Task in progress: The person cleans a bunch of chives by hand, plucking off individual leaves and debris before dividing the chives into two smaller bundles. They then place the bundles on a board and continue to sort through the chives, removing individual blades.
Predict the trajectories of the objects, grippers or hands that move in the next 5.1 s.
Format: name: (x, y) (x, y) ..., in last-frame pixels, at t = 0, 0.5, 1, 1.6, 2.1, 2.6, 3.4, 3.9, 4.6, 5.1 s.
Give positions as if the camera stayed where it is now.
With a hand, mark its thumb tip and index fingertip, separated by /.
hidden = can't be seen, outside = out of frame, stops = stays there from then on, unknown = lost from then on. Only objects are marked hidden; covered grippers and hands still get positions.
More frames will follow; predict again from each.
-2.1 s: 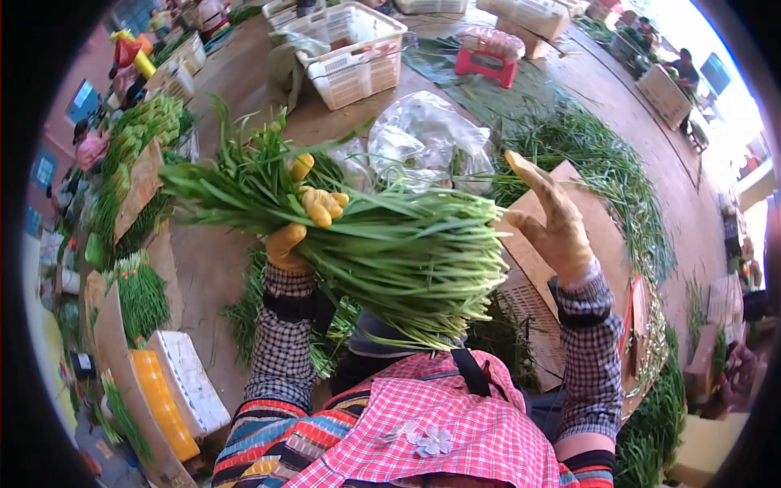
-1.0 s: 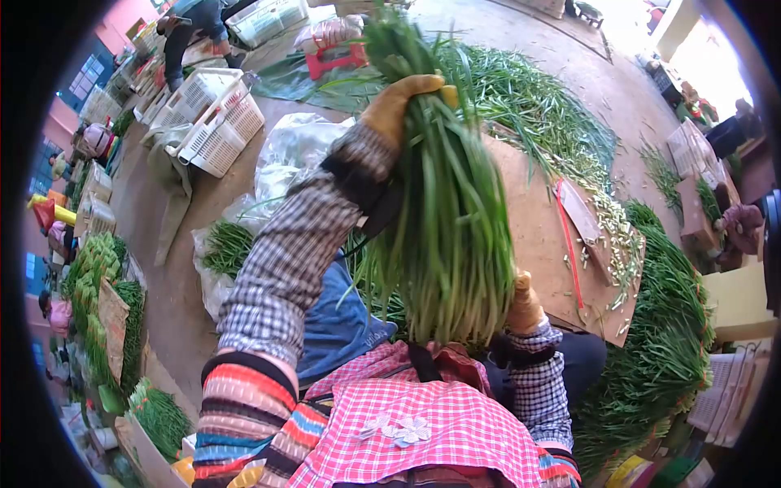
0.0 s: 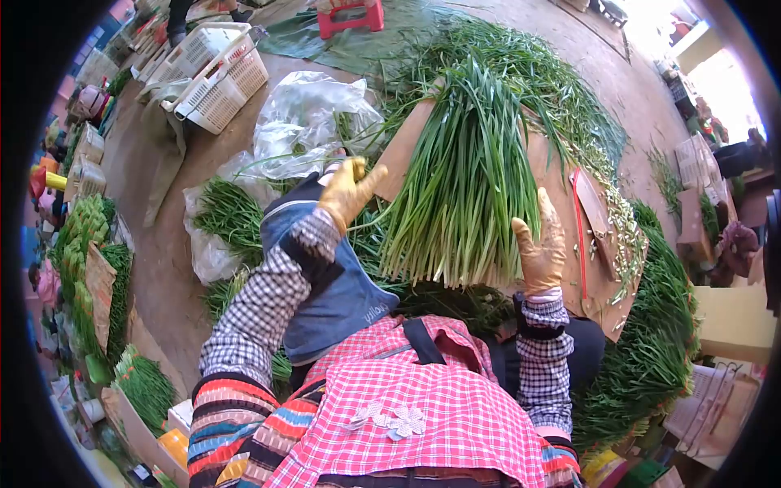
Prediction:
bunch of green chives: (464, 177) (465, 178) (453, 177) (456, 177) (452, 179) (449, 179) (451, 182) (448, 180) (452, 178) (449, 174)
left hand: (384, 171)/(366, 164) (432, 235)/(434, 234) (414, 230)/(436, 230) (418, 231)/(438, 234) (414, 230)/(436, 234) (412, 229)/(437, 230) (412, 230)/(435, 231) (427, 238)/(434, 239) stops
right hand: (514, 221)/(544, 194) (496, 223)/(524, 190) (454, 231)/(455, 206) (433, 298)/(444, 297) (431, 271)/(446, 262) (454, 248)/(456, 246) (428, 251)/(446, 248) (428, 257)/(431, 258) (435, 254)/(453, 249) (447, 251)/(457, 251)

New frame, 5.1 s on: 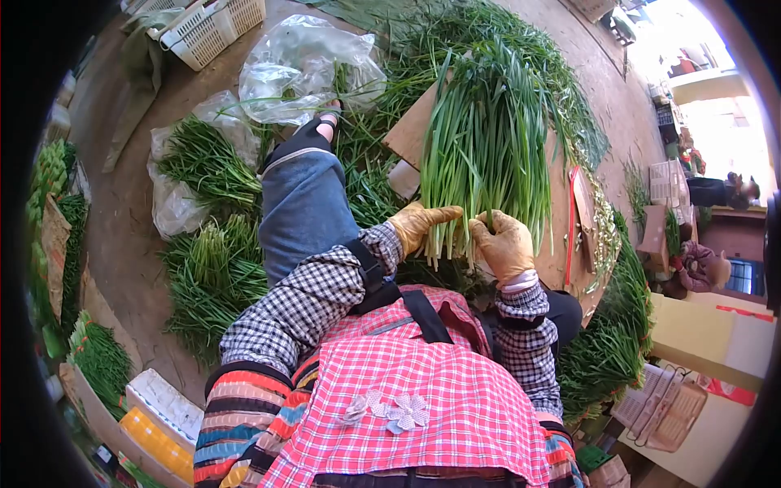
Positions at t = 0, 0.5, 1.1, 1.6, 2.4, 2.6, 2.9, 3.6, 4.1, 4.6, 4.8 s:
single green chive blade: (489, 210) (488, 214) (587, 57) hidden hidden hidden hidden hidden hidden hidden hidden
right hand: (472, 224)/(479, 225) (470, 223)/(471, 226) (626, 100)/(620, 89) (463, 186)/(476, 189) (473, 206)/(472, 210) (464, 211)/(464, 213) (467, 230)/(469, 228) (460, 226)/(477, 225) (453, 232)/(455, 233) (527, 137)/(514, 131) (527, 112)/(525, 108)

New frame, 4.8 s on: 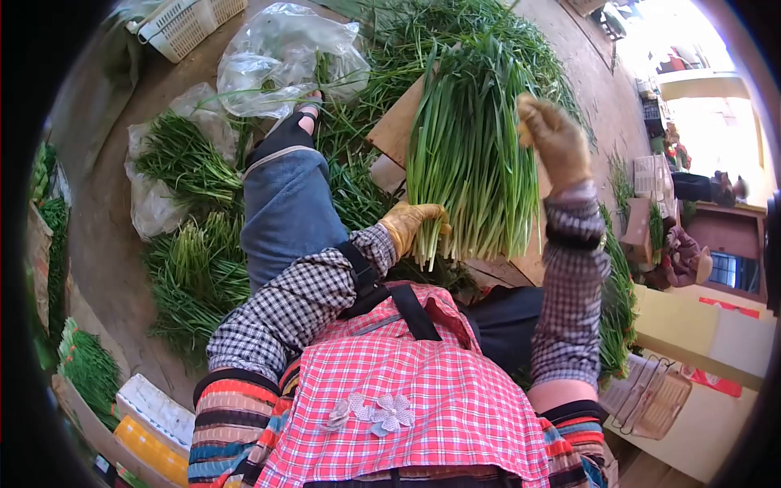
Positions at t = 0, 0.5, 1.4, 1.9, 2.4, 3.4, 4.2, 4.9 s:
left hand: (443, 210)/(443, 216) (438, 209)/(436, 208) (443, 215)/(442, 210) (443, 215)/(443, 210) (459, 220)/(452, 202) (452, 217)/(446, 208) stops
right hand: (523, 112)/(519, 107) (495, 208)/(490, 198) (497, 194)/(498, 178) (478, 194)/(484, 191) (459, 200)/(455, 185) (487, 141)/(498, 119) (512, 129)/(502, 132) (510, 110)/(502, 115)

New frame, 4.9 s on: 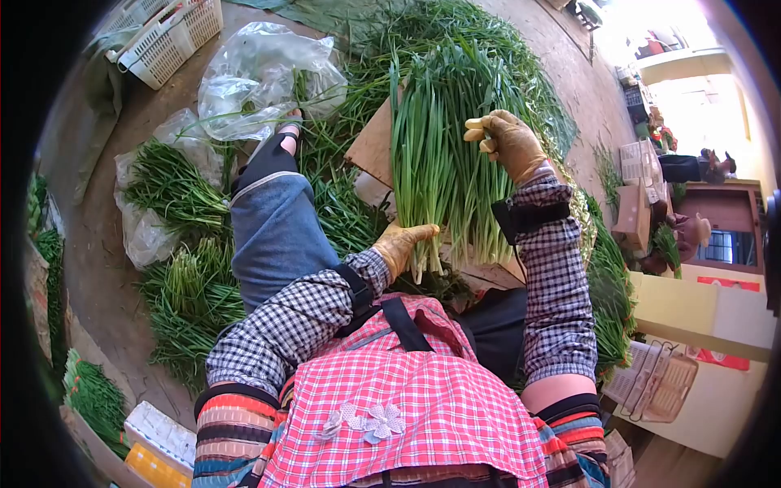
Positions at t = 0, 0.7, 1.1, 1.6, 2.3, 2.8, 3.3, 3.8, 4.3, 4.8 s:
bunch of green chives: (445, 152) (446, 152) (454, 144) (442, 154) (437, 154) (430, 145) (443, 145) (436, 145) stops
right hand: (488, 116)/(480, 121) (472, 160)/(469, 145) (429, 184)/(429, 168) (482, 130)/(479, 119) (466, 110)/(458, 96) (440, 99)/(440, 87) (488, 21)/(504, 11) (432, 93)/(448, 91) (451, 61)/(454, 69) (444, 79)/(440, 84)

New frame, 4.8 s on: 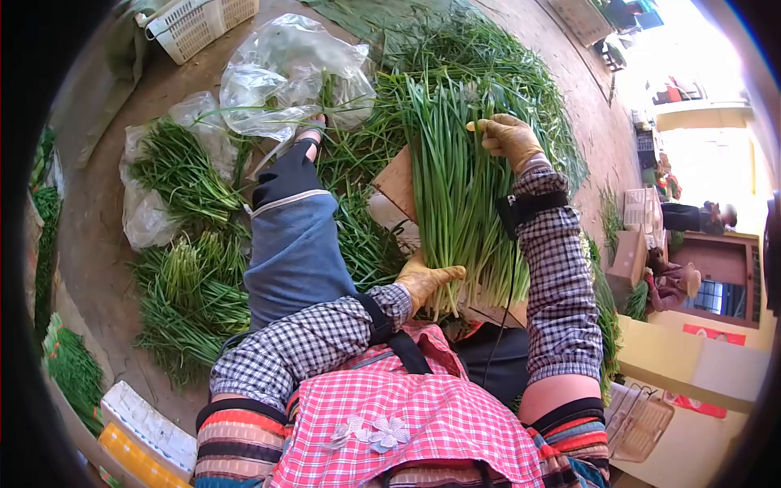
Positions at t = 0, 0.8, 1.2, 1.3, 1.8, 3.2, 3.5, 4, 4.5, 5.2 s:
bunch of green chives: (464, 189) (476, 190) (469, 187) (468, 187) (469, 190) (474, 196) (484, 198) (478, 194) (485, 194) (488, 195)
single green chive blade: hidden hidden hidden (500, 160) (476, 167) hidden hidden hidden hidden hidden
right hand: (484, 121)/(479, 123) (528, 98)/(528, 97) (503, 177)/(508, 170) (508, 173)/(513, 169) (525, 157)/(515, 158) (529, 265)/(542, 254) (460, 276)/(479, 252) (503, 269)/(519, 257) (474, 287)/(477, 278) (458, 281)/(461, 262)

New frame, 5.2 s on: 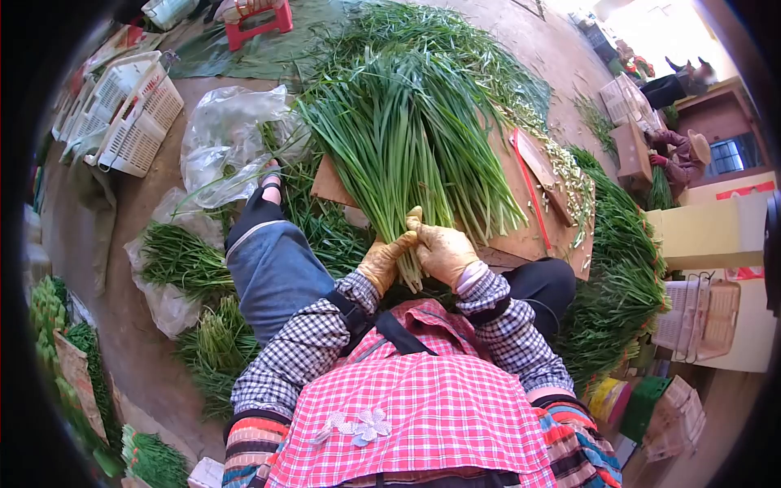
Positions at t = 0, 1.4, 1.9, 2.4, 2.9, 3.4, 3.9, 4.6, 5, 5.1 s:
withered yellow chive blade: hidden hidden (476, 189) (512, 280) hidden hidden hidden hidden hidden hidden
right hand: (416, 242)/(414, 223) (458, 213)/(462, 210) (554, 243)/(549, 239) (573, 114)/(565, 100) (496, 67)/(509, 55) (533, 85)/(527, 81) (525, 32)/(537, 14) (515, 91)/(525, 61) (436, 213)/(448, 183) (415, 220)/(422, 189)

